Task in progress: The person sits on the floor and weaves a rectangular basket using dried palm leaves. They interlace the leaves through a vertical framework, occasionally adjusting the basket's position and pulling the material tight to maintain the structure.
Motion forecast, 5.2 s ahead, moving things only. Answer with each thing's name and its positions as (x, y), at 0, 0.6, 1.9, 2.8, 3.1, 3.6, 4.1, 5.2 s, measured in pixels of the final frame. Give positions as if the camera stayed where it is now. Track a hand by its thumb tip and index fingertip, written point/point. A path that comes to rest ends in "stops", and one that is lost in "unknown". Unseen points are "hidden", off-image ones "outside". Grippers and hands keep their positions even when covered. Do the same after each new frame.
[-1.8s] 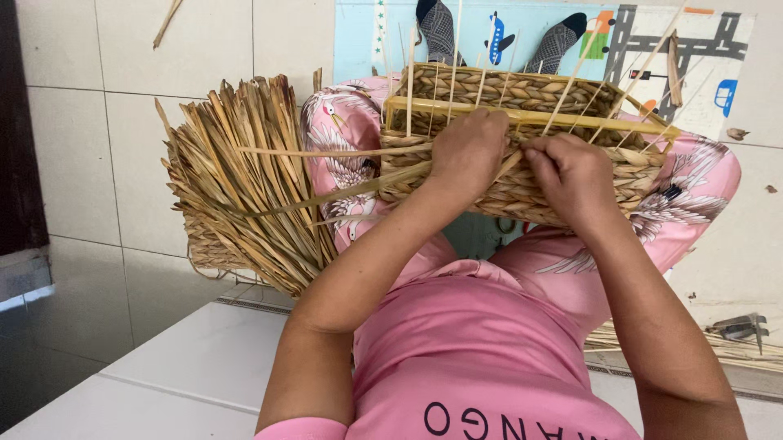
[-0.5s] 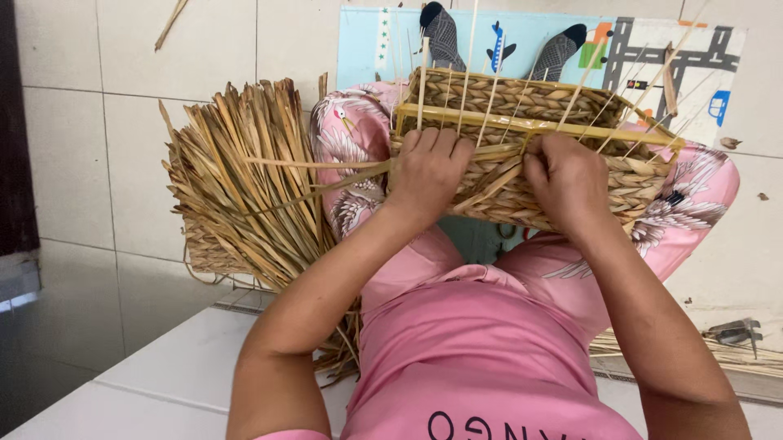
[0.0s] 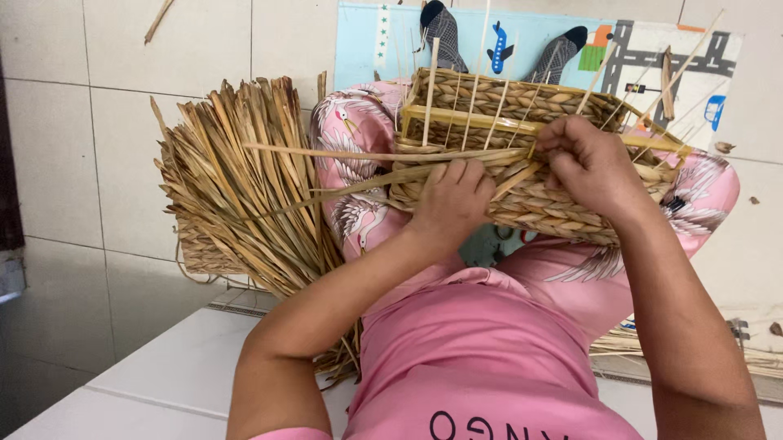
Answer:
dried palm leaf weaving strands: (410, 165) (384, 168) (384, 164) (374, 138) (395, 135) (428, 185) (421, 186) (417, 113)
left hand: (491, 212)/(489, 186) (474, 136)/(476, 122) (476, 152)/(482, 145) (470, 164)/(475, 153) (460, 207)/(457, 191) (488, 138)/(494, 147) (455, 150)/(458, 144) (461, 177)/(465, 161)
right hand: (557, 156)/(545, 139) (552, 148)/(549, 135) (517, 147)/(516, 144) (488, 156)/(494, 149) (497, 152)/(505, 146) (510, 159)/(514, 146) (497, 142)/(496, 135) (471, 145)/(479, 141)

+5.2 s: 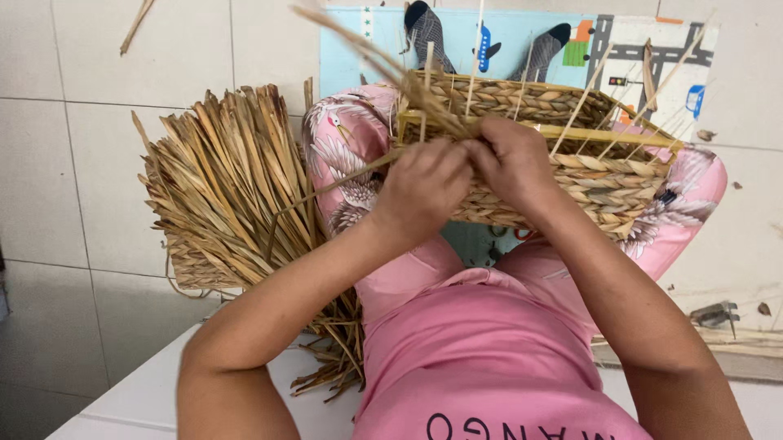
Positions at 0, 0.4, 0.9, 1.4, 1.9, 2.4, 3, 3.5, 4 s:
dried palm leaf weaving strands: (410, 116) (401, 160) (417, 211) (394, 176) (363, 171) (330, 177) (365, 165) (388, 163) (420, 197)
left hand: (457, 179)/(460, 163) (470, 153)/(472, 126) (467, 120)/(463, 121) (447, 158)/(442, 141) (426, 145)/(428, 134) (432, 166)/(430, 154) (456, 134)/(453, 134) (466, 165)/(462, 169) (414, 154)/(415, 147)
right hand: (465, 146)/(473, 141) (474, 173)/(476, 162) (478, 180)/(475, 164) (468, 159)/(461, 148) (474, 140)/(471, 122) (444, 140)/(451, 133) (476, 155)/(485, 140) (470, 147)/(478, 132) (460, 141)/(461, 139)

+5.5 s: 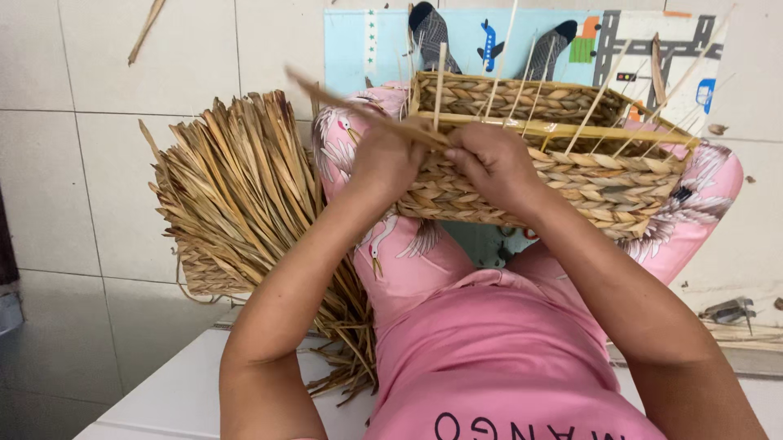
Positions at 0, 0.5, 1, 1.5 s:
dried palm leaf weaving strands: (391, 125) (416, 160) (352, 171) (390, 160)
left hand: (429, 143)/(427, 139) (452, 194)/(456, 173) (411, 153)/(411, 148) (396, 136)/(396, 131)
right hand: (446, 153)/(452, 151) (436, 144)/(442, 143) (437, 142)/(443, 139) (440, 131)/(444, 122)

